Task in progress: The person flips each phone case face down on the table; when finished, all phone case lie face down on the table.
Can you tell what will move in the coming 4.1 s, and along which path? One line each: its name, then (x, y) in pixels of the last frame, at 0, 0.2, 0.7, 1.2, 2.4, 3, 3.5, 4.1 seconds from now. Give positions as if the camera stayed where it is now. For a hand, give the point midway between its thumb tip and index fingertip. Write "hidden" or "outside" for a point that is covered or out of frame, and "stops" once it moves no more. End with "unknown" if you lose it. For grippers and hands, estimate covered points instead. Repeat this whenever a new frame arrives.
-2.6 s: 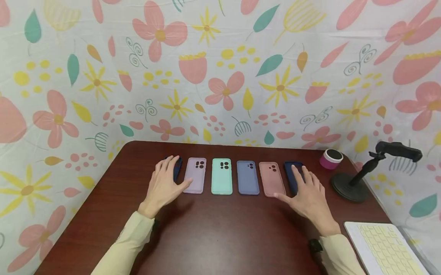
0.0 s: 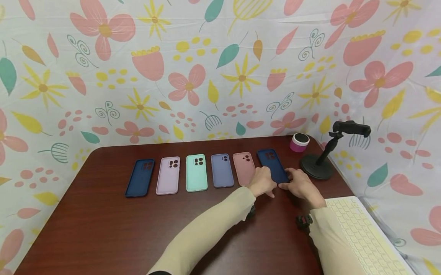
left hand: (280, 186) (282, 186) (288, 182) (292, 176) (280, 165) (280, 170) (282, 177) (285, 183)

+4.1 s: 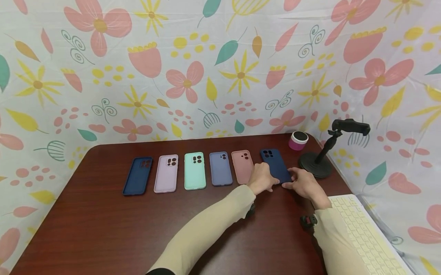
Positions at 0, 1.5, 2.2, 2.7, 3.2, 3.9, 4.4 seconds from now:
pink phone case: (243, 167) (243, 167) (243, 167) (245, 167) (246, 167) (249, 165) (251, 163)
left hand: (283, 181) (261, 179) (250, 185) (250, 185) (250, 184) (259, 180) (263, 177)
right hand: (294, 178) (273, 173) (263, 177) (260, 177) (260, 176) (264, 174) (264, 172)

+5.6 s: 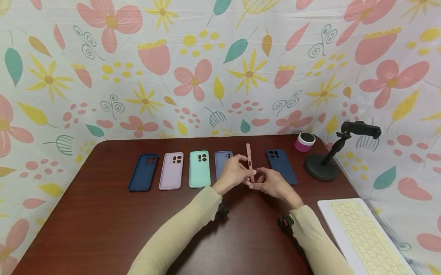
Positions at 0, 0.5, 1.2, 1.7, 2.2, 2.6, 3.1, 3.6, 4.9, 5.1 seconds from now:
left hand: (259, 166) (256, 166) (254, 171) (258, 178) (259, 183) (259, 184) (257, 182) (243, 173) (228, 183) (228, 183)
right hand: (260, 178) (261, 180) (266, 178) (269, 178) (270, 178) (271, 178) (267, 175) (253, 176) (239, 178) (240, 177)

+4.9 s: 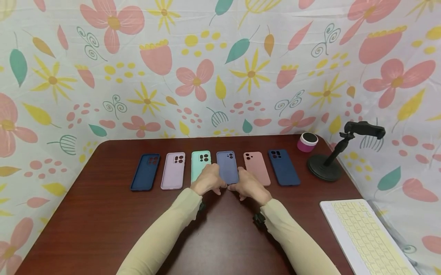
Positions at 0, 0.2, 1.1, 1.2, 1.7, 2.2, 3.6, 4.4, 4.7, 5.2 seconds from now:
left hand: (230, 183) (230, 183) (237, 177) (238, 177) (241, 175) (237, 171) (229, 172) (231, 182) (232, 183) (223, 174)

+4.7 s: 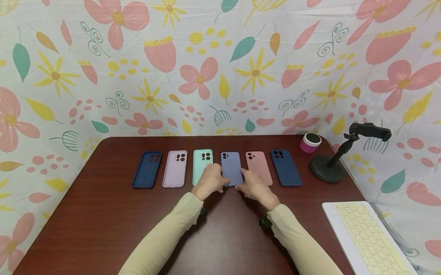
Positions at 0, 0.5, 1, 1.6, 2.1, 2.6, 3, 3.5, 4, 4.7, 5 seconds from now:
left hand: (234, 183) (225, 173) (206, 170) (204, 179) (204, 177) (205, 181) (205, 180) (213, 176) (214, 171) (209, 169) (206, 165)
right hand: (247, 178) (235, 177) (220, 178) (215, 178) (214, 179) (214, 179) (215, 178) (217, 174) (216, 171) (210, 173) (210, 175)

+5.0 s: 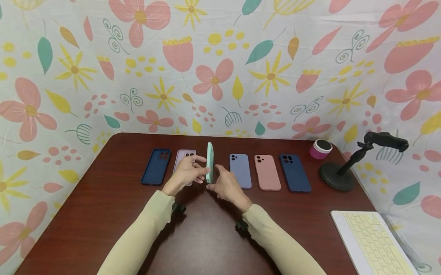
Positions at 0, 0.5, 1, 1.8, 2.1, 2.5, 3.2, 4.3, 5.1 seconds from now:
left hand: (216, 165) (212, 166) (210, 169) (212, 175) (213, 176) (213, 177) (192, 170) (183, 175) (184, 177)
right hand: (219, 175) (220, 179) (220, 181) (223, 181) (225, 181) (225, 183) (205, 177) (195, 179) (194, 176)

